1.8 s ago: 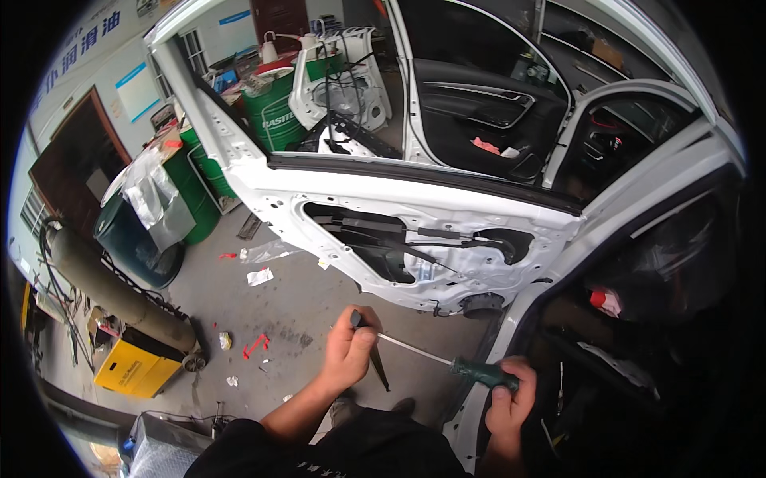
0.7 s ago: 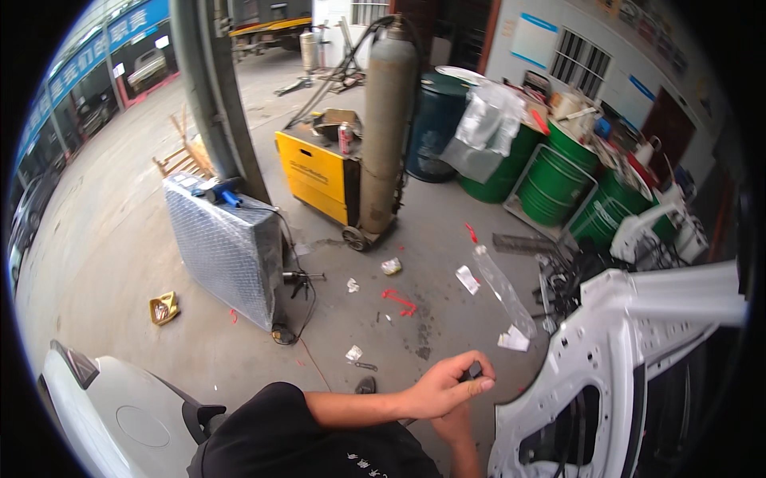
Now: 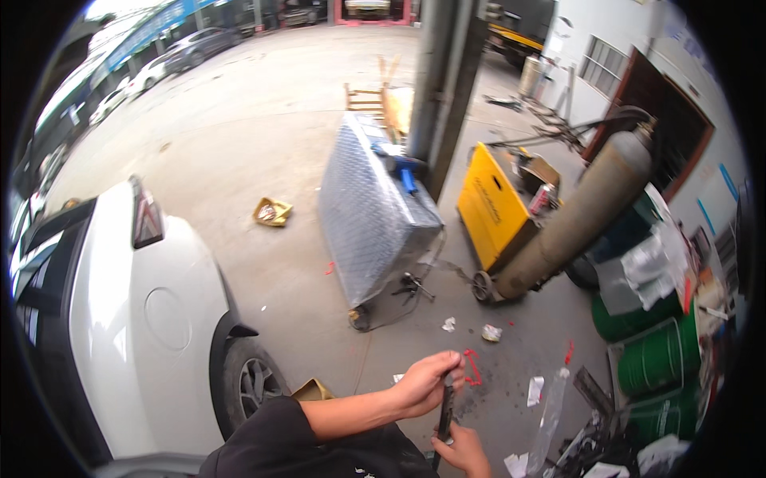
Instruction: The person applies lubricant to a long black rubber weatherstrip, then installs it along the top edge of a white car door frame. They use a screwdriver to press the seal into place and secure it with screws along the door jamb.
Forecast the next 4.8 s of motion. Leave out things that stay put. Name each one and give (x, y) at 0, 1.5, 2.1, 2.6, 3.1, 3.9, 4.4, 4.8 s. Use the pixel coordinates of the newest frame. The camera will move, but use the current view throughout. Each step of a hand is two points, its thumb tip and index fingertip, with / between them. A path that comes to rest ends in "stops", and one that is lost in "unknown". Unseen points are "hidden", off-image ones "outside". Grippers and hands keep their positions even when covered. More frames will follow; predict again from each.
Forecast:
long black rubber weatherstrip: (446, 409) (389, 327) (383, 342) (390, 339) (393, 335) (399, 328) (399, 328) (417, 342)
green-handled screwdriver: (436, 460) (551, 475) outside outside outside outside outside hidden
left hand: (458, 353)/(460, 366) (369, 231)/(373, 265) (380, 232)/(376, 262) (394, 232)/(388, 262) (401, 232)/(394, 262) (406, 235)/(400, 263) stops
right hand: (433, 439)/(440, 430) (600, 469)/(601, 462) outside outside outside outside/(520, 477) outside (448, 475)/outside

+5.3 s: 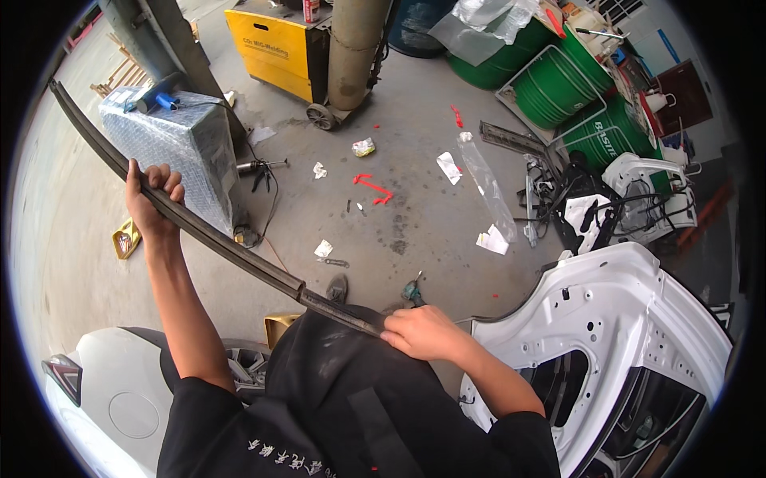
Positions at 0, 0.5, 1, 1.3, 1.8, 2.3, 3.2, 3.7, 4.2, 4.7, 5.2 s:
long black rubber weatherstrip: (206, 234) (326, 155) (471, 220) (498, 224) (506, 179) (525, 177) (554, 163) (518, 51) (460, 64) (403, 115) (474, 108)
green-handled screwdriver: hidden hidden hidden hidden hidden hidden (495, 253) (549, 136) (504, 93) (477, 104) (492, 97)
left hand: (134, 159)/(151, 184) (334, 133)/(342, 177) (479, 221)/(491, 238) (499, 233)/(508, 254) (514, 197)/(502, 215) (510, 224)/(503, 230) (539, 193)/(532, 196) (548, 90)/(543, 94) (488, 62)/(482, 69) (443, 75)/(438, 82) (459, 94)/(453, 100)
right hand: (389, 336)/(399, 332) (435, 265)/(440, 267) (484, 250)/(485, 256) (509, 250)/(507, 250) (469, 264)/(484, 271) (448, 266)/(464, 277) (498, 251)/(501, 258) (547, 136)/(551, 133) (502, 95)/(498, 88) (436, 94)/(428, 91) (370, 102)/(357, 106)

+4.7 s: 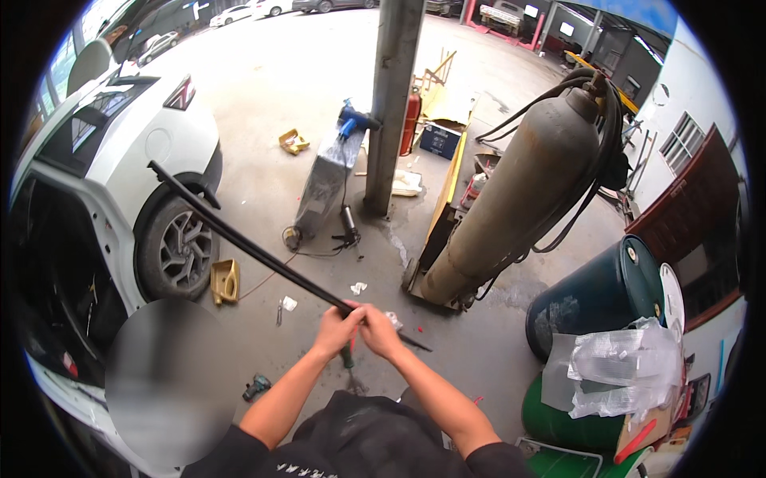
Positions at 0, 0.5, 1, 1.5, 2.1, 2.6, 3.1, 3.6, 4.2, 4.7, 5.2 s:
long black rubber weatherstrip: (287, 272) (253, 296) (276, 365) (268, 415) (276, 366) (276, 366) (276, 366) (276, 366) (287, 362) (234, 339) (190, 353)
green-handled screwdriver: (347, 358) (293, 332) hidden hidden hidden hidden hidden hidden hidden hidden hidden
red and white lubricant spray can: (475, 189) (475, 189) (479, 189) (440, 165) (302, 308) (303, 345) (314, 292) (282, 263) (291, 269) (278, 253) (234, 227)
left hand: (359, 310)/(356, 310) (277, 291)/(276, 290) (287, 351)/(274, 352) (283, 401)/(275, 406) (274, 418)/(271, 422) (274, 433)/(264, 430) (359, 455)/(363, 457) (278, 359)/(278, 361) (282, 344)/(281, 344) (240, 346)/(237, 350) (187, 326)/(176, 326)
right hand: (360, 321)/(354, 309) (348, 272)/(343, 263) (474, 188)/(491, 193) (436, 162)/(455, 157) (285, 300)/(261, 274) (286, 335)/(278, 332) (302, 269)/(297, 268) (272, 250)/(270, 251) (285, 260)/(280, 253) (268, 239)/(264, 234) (236, 232)/(220, 221)

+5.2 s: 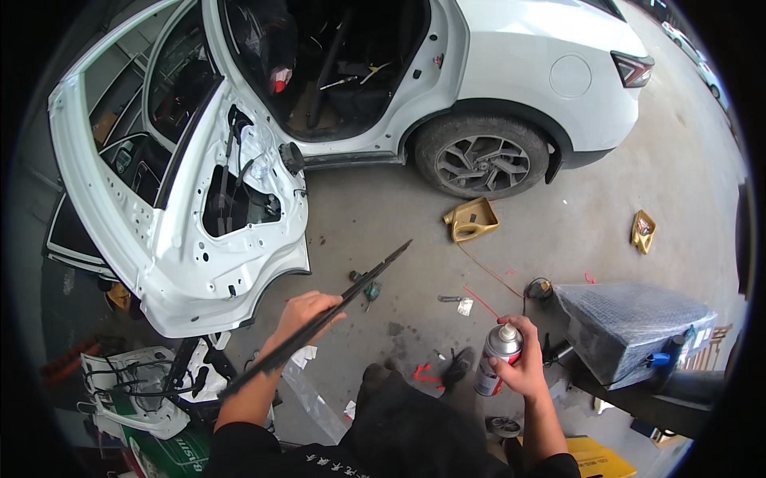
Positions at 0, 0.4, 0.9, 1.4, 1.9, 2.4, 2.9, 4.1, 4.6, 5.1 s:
long black rubber weatherstrip: (317, 323) (338, 349) (322, 363) (333, 366) (349, 354) (346, 352) (348, 349) (366, 321) (366, 320) (380, 332)
green-handled screwdriver: hidden (277, 368) (267, 326) (273, 307) (288, 296) (285, 292) (287, 293) (302, 284) (305, 282) (322, 295)
red and white lubricant spray can: (497, 361) (451, 406) (408, 400) (405, 412) (334, 458) (338, 443) (361, 403) outside (358, 461) (522, 417)
left hand: (344, 318)/(337, 304) (343, 350)/(339, 342) (315, 355)/(319, 355) (329, 346)/(334, 346) (345, 331)/(344, 333) (343, 328)/(342, 328) (346, 333)/(344, 331) (359, 306)/(358, 307) (362, 305)/(361, 306) (372, 315)/(377, 315)
right hand: (491, 361)/(508, 324) (437, 419)/(455, 390) (400, 402)/(416, 374) (398, 421)/(444, 385) (369, 446)/(321, 383) (362, 437)/(325, 376) (374, 392)/(349, 338) (391, 467)/(343, 423) (385, 452)/(350, 405) (552, 415)/(578, 398)

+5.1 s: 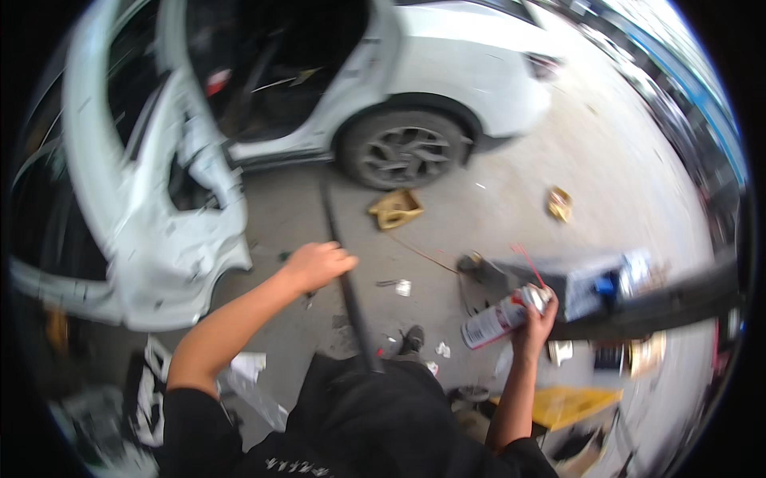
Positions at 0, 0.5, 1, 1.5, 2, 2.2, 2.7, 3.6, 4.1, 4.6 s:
long black rubber weatherstrip: (347, 283) (316, 249) (384, 282) (444, 292) (372, 315) (359, 305) (321, 309) (318, 296) (319, 292) (346, 306)
green-handled screwdriver: (286, 257) hidden hidden hidden (344, 365) (330, 367) (291, 368) (287, 367) (286, 360) (223, 388)
red and white lubricant spray can: (503, 318) (570, 418) (560, 434) (571, 431) stops
left hand: (337, 267)/(342, 265) (318, 259)/(320, 251) (374, 286)/(382, 279) (432, 306)/(437, 301) (353, 354)/(333, 308) (305, 340)/(295, 324) (252, 353)/(239, 338) (230, 347)/(218, 339) (233, 333)/(220, 324) (152, 375)/(145, 362)
right hand: (528, 306)/(541, 289) (580, 410)/(589, 425) (571, 431)/(577, 446) (490, 319)/(494, 309) (362, 307)/(375, 311) (356, 307)/(375, 289) (388, 291)/(391, 281) (320, 254)/(326, 242) (271, 284)/(280, 263) (445, 211)/(443, 218)

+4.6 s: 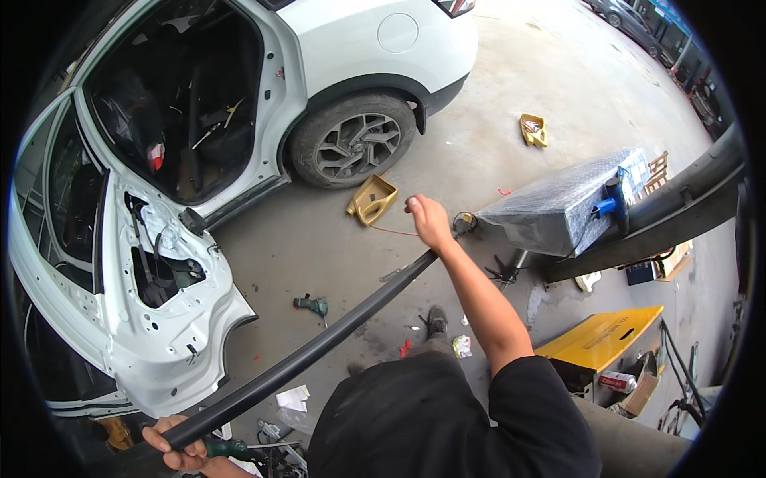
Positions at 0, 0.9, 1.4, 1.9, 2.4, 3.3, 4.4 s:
long black rubber weatherstrip: (323, 343) (321, 316) (325, 337) (331, 346) (354, 367) (489, 348) (335, 283)
green-handled screwdriver: (233, 447) (214, 448) hidden hidden hidden hidden (341, 359)
left hand: (173, 451)/(167, 442) (155, 457)/(146, 445) (154, 455)/(149, 441) (157, 437)/(160, 427) (157, 423)/(150, 412) (193, 436)/(208, 430) (348, 284)/(336, 292)
right hand: (408, 202)/(410, 208) (423, 205)/(418, 199) (391, 228)/(392, 211) (501, 222)/(483, 228) (513, 286)/(481, 291) (591, 278)/(576, 284) (624, 380)/(618, 406)

